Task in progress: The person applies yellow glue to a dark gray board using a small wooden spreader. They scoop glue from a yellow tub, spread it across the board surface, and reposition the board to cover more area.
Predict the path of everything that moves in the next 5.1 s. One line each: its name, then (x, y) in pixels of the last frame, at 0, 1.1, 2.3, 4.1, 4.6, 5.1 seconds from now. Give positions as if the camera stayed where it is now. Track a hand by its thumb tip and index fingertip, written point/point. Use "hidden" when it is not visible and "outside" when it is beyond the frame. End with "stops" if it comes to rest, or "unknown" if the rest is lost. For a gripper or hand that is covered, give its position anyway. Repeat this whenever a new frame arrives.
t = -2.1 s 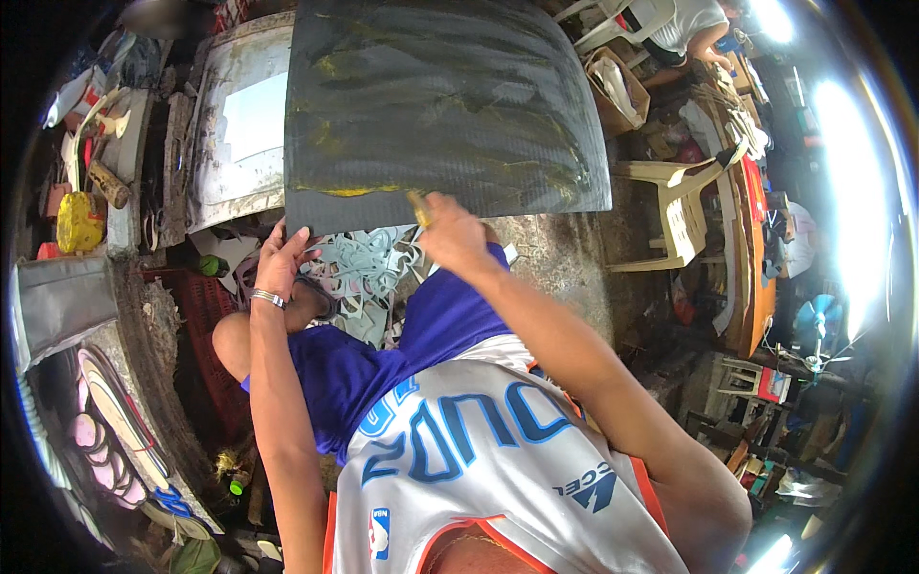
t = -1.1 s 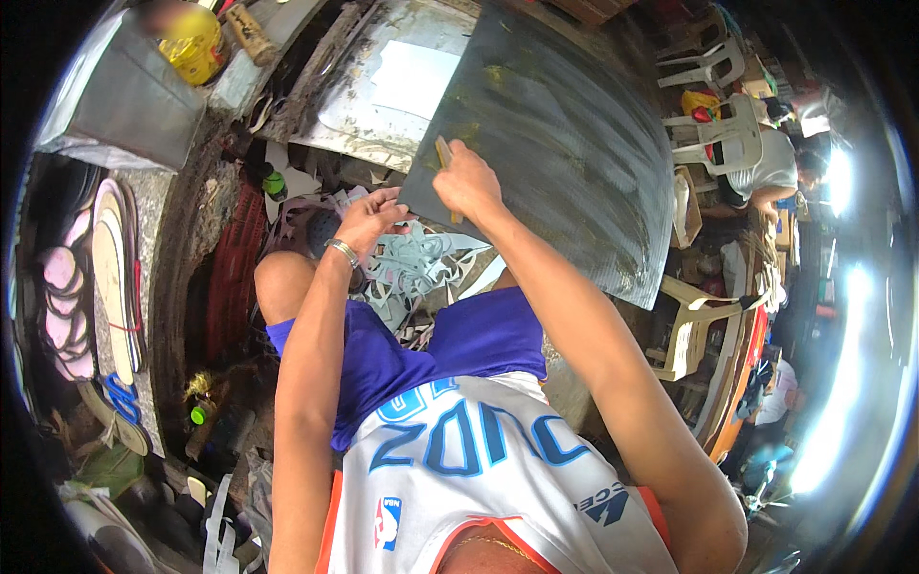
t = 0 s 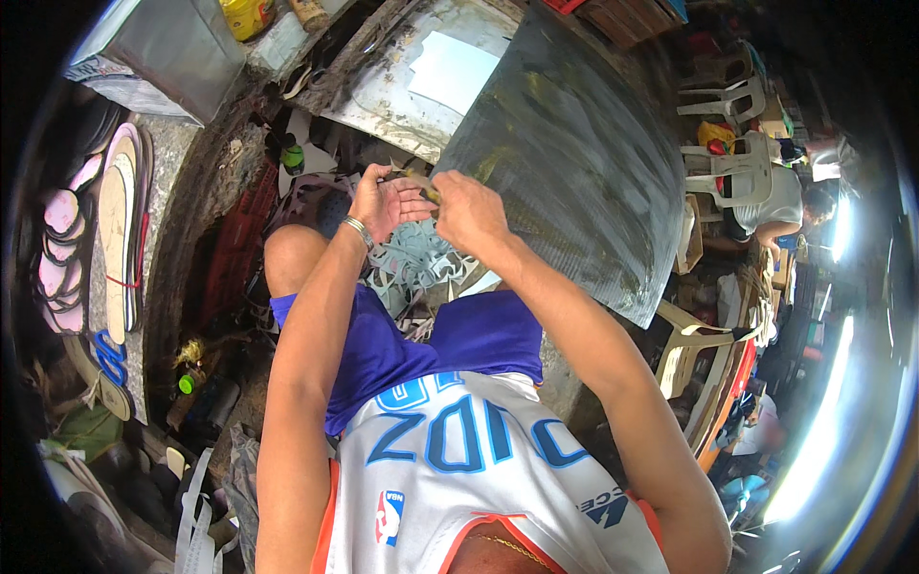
small wooden glue spreader: (421, 187) (420, 222) (542, 191) (644, 282) (634, 265) (572, 146)
left hand: (390, 164)/(429, 182) (401, 163)/(429, 174) (421, 178)/(429, 176) (403, 182)/(406, 176) (398, 180)/(403, 178) (406, 186)/(409, 185)
right hand: (446, 200)/(442, 193) (437, 239)/(439, 228) (545, 198)/(548, 189) (648, 271)/(648, 266) (639, 262)/(646, 256) (571, 141)/(581, 138)

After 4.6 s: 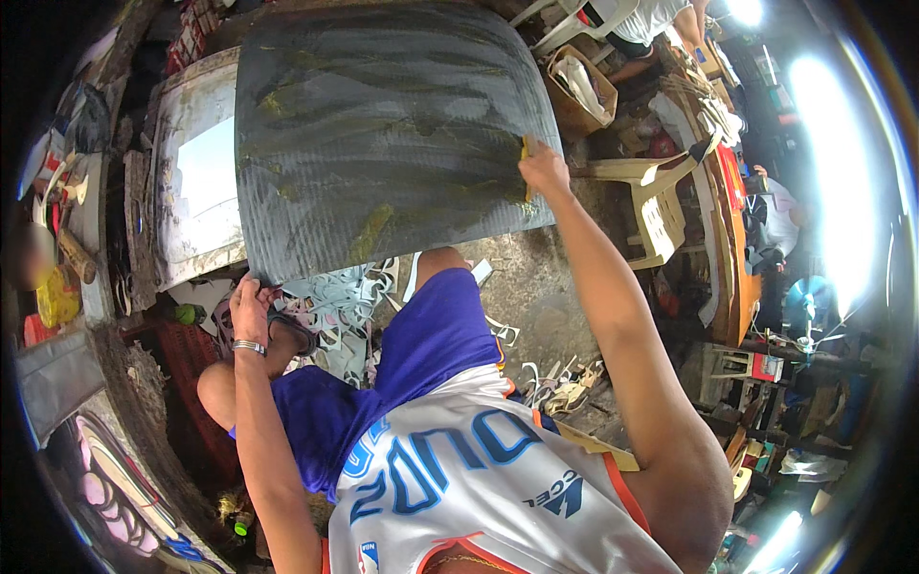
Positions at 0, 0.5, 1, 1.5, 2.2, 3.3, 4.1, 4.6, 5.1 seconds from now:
dark gray ribbed board: (391, 132) (390, 134) (386, 128) (391, 129) (372, 117) (363, 124) (376, 126) (383, 122) (384, 120)
small wooden glue spreader: (527, 165) (364, 117) (424, 162) (535, 182) (402, 128) (372, 161) (304, 274) (554, 174) (496, 167)
left hand: (252, 278)/(259, 269) (259, 279)/(266, 271) (259, 279)/(264, 269) (257, 276)/(264, 266) (267, 278)/(275, 270) (267, 274)/(278, 263) (266, 263)/(274, 252) (262, 270)/(269, 258) (262, 278)/(271, 273)
right hand: (528, 160)/(535, 147) (356, 115)/(370, 101) (453, 148)/(429, 154) (550, 196)/(548, 176) (396, 101)/(401, 112) (402, 154)/(383, 152) (332, 292)/(325, 272) (549, 176)/(557, 159) (492, 161)/(496, 151)

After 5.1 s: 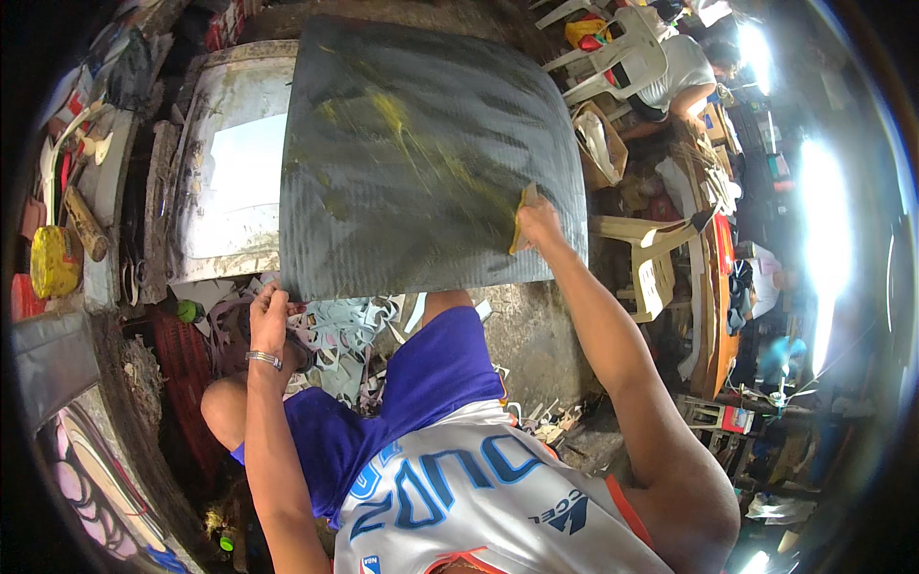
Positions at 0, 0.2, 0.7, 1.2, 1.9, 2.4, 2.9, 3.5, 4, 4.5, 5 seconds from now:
dark gray ribbed board: (431, 155) (429, 153) (398, 154) (386, 165) (386, 170) (385, 168) (383, 169) (397, 174) (382, 171) (389, 172) (397, 147)
small wooden glue spreader: (523, 218) (480, 192) (404, 137) (328, 121) (312, 118) (314, 163) (312, 248) (320, 313) (291, 243) (300, 129) (425, 50)
left hand: (282, 291)/(291, 287) (285, 293)/(295, 286) (298, 291)/(308, 284) (301, 289)/(312, 280) (303, 285)/(312, 276) (302, 280)/(314, 280) (270, 270)/(304, 268) (290, 268)/(303, 264) (292, 271)/(302, 271) (295, 270)/(305, 263) (292, 288)/(297, 277)
right hand: (521, 213)/(524, 203) (480, 183)/(485, 178) (395, 128)/(400, 128) (319, 118)/(327, 111) (323, 118)/(316, 108) (329, 161)/(318, 154) (339, 247)/(322, 241) (355, 310)/(331, 305) (296, 247)/(293, 228) (290, 134)/(293, 112) (432, 51)/(432, 40)

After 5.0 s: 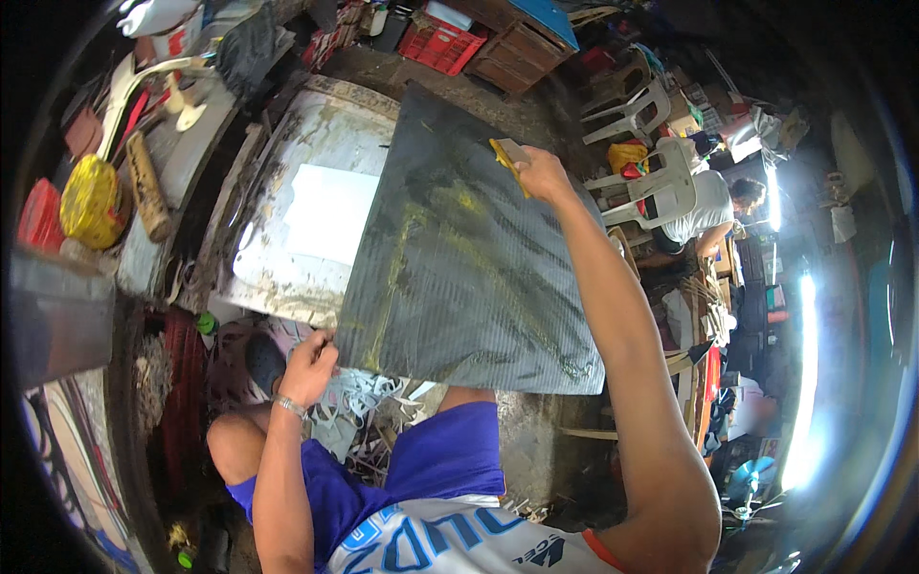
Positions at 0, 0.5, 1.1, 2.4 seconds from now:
small wooden glue spreader: (510, 159) (493, 142) (507, 188) (465, 203)
left hand: (332, 347)/(335, 335) (331, 360)/(335, 356) stops
right hand: (517, 163)/(518, 151) (507, 149)/(499, 137) (532, 192)/(509, 185) (467, 190)/(467, 200)

